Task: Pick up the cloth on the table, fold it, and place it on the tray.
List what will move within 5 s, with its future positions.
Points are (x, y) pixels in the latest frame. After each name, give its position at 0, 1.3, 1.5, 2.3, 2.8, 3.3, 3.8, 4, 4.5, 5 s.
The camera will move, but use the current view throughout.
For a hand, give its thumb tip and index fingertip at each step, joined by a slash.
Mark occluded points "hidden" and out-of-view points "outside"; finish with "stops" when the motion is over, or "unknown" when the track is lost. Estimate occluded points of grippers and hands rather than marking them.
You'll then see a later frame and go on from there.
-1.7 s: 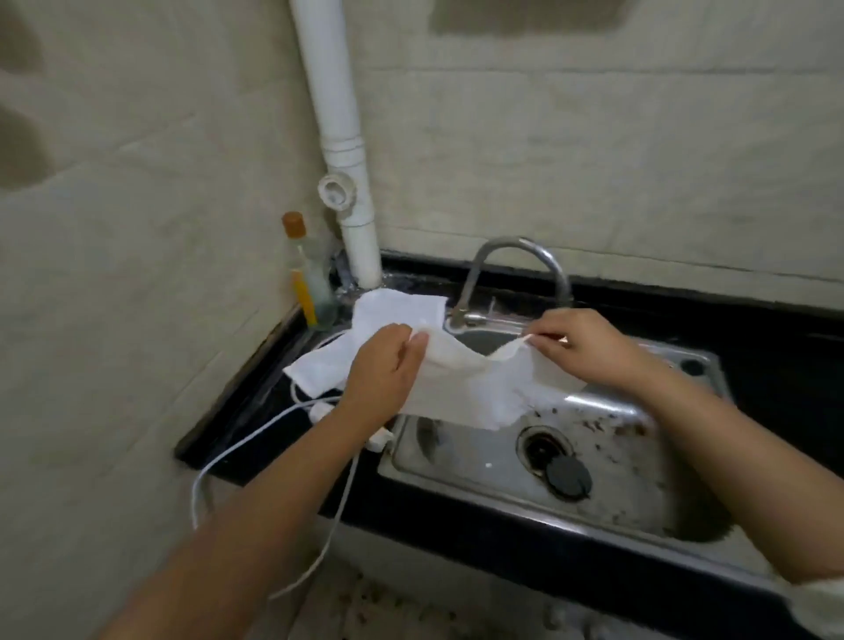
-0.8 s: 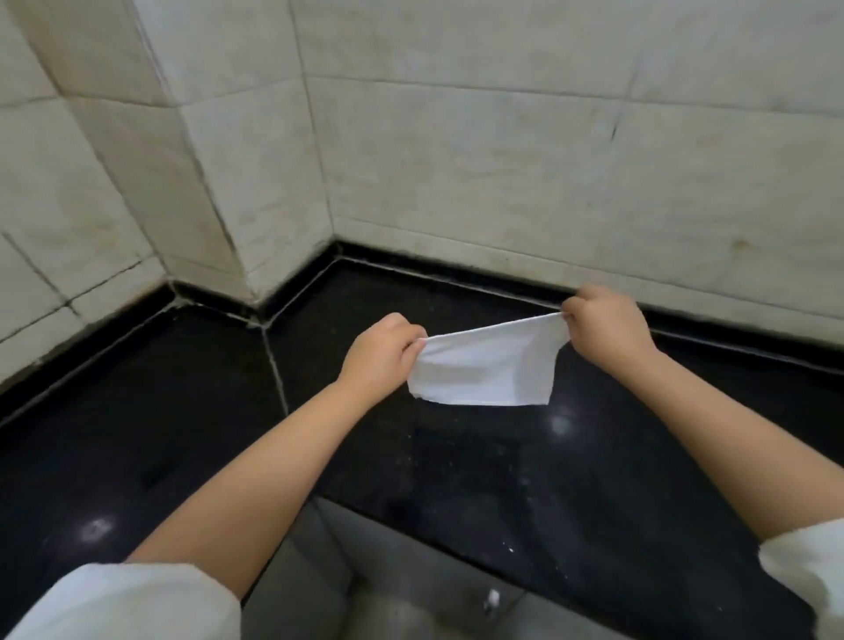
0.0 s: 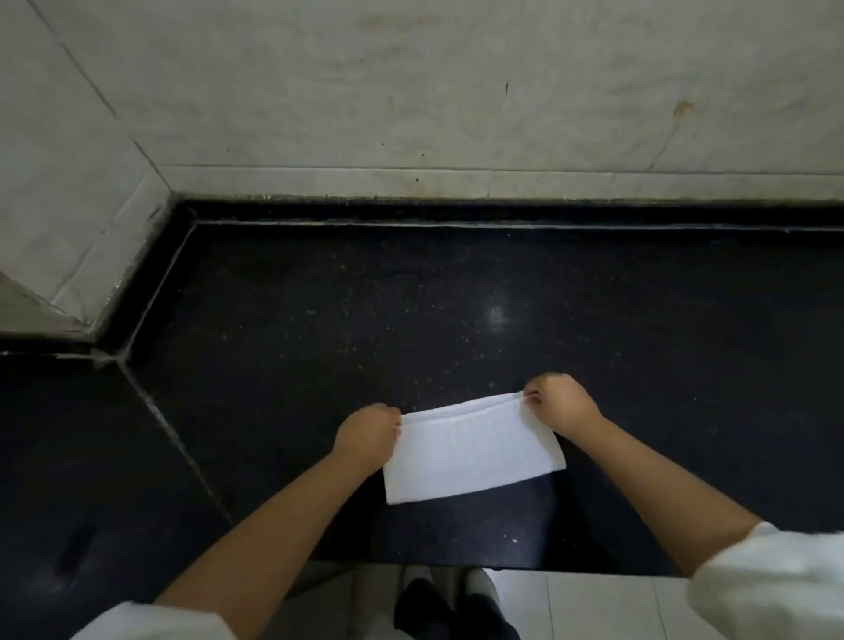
white square cloth: (471, 449) (480, 393) (482, 394) (436, 386) (433, 395) (439, 393) (434, 395) (434, 395) (693, 485) outside
left hand: (398, 418)/(397, 413) (418, 475)/(407, 435) (419, 391)/(407, 356) (344, 414)/(324, 386) (406, 430)/(417, 425) (424, 397)/(418, 360) (434, 488)/(418, 458) (441, 439)/(432, 417) (669, 451)/(648, 440) outside
right hand: (537, 393)/(527, 397) (557, 415)/(571, 391) (559, 401)/(572, 401) (415, 406)/(405, 382) (480, 453)/(462, 414) (480, 465)/(471, 435) (487, 463)/(477, 450) (486, 462)/(483, 449) (749, 496)/(738, 504) outside

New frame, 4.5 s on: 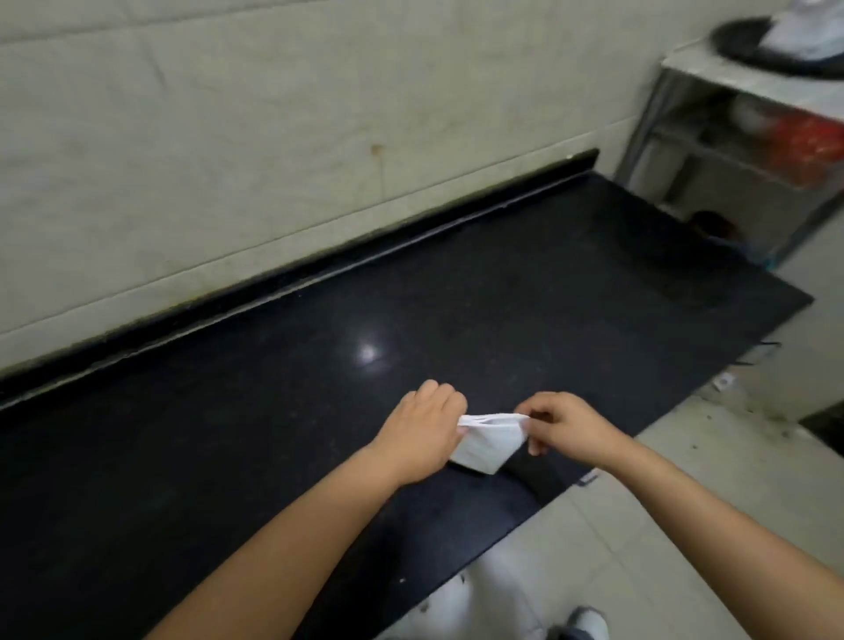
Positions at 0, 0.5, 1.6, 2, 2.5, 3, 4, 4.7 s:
white square cloth: (489, 439) outside outside outside outside hidden hidden hidden
left hand: (461, 424)/(448, 423) outside outside outside/(828, 13) outside outside unknown
right hand: (528, 423)/(518, 436) outside outside outside outside outside unknown

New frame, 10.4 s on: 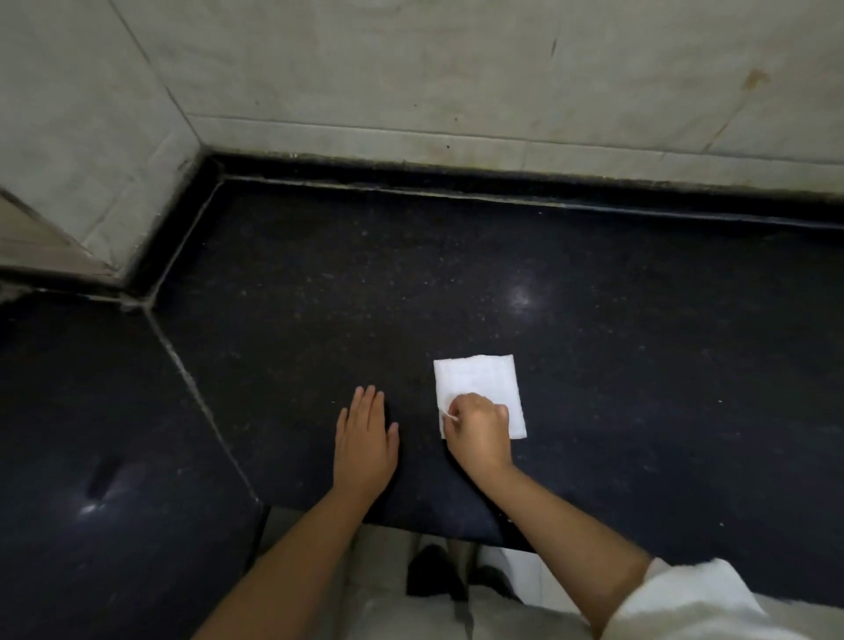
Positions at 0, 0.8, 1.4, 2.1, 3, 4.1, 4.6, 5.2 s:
white square cloth: (480, 388) (475, 391) outside outside hidden hidden hidden hidden
left hand: (388, 414)/(374, 381) (475, 492)/(463, 456) outside/(825, 593) outside unknown
right hand: (453, 410)/(454, 417) (524, 447)/(513, 457) outside outside unknown

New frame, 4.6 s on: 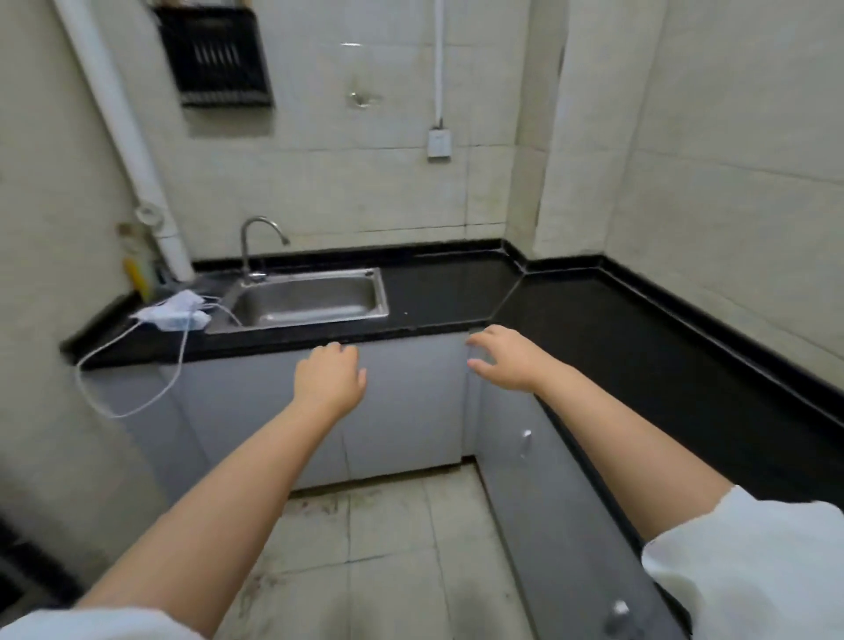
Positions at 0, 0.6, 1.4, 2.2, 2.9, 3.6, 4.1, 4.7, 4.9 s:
white square cloth: (173, 310) (173, 310) (167, 295) (209, 294) (414, 295) (667, 327) (605, 407) (614, 418) (614, 419)
left hand: (362, 366)/(348, 354) (165, 296)/(152, 296) (148, 289)/(142, 293) (183, 279)/(185, 290) (397, 259)/(399, 260) (618, 296)/(621, 305) (571, 356)/(571, 366) (615, 357)/(616, 363) (612, 357)/(620, 363)
right hand: (466, 361)/(464, 339) (237, 270)/(235, 261) (184, 288)/(188, 291) (204, 269)/(204, 275) (431, 260)/(428, 264) (681, 348)/(676, 347) (618, 412)/(611, 414) (673, 420)/(669, 427) (671, 419)/(670, 423)

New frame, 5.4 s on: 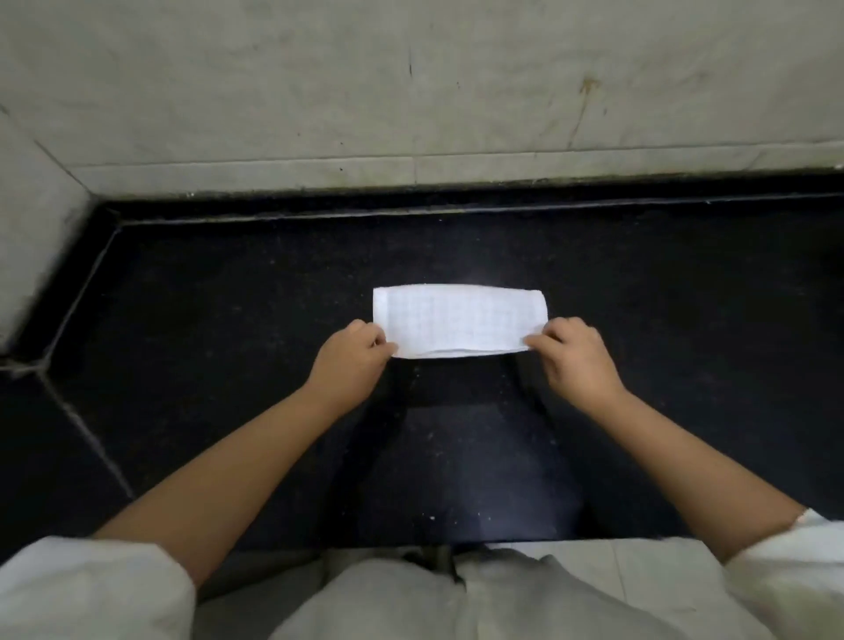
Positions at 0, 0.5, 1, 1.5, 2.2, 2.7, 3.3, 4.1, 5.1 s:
white square cloth: (459, 321) (462, 381) (450, 378) (417, 377) (416, 380) (650, 462) outside outside outside
left hand: (384, 358)/(378, 366) (399, 386)/(387, 351) (398, 389)/(379, 353) (310, 446)/(302, 433) (420, 472)/(408, 435) (636, 444)/(619, 437) outside outside outside
right hand: (552, 355)/(534, 350) (538, 393)/(555, 393) (512, 365)/(514, 377) (387, 402)/(389, 400) (464, 435)/(458, 435) (711, 470)/(693, 447) outside outside outside

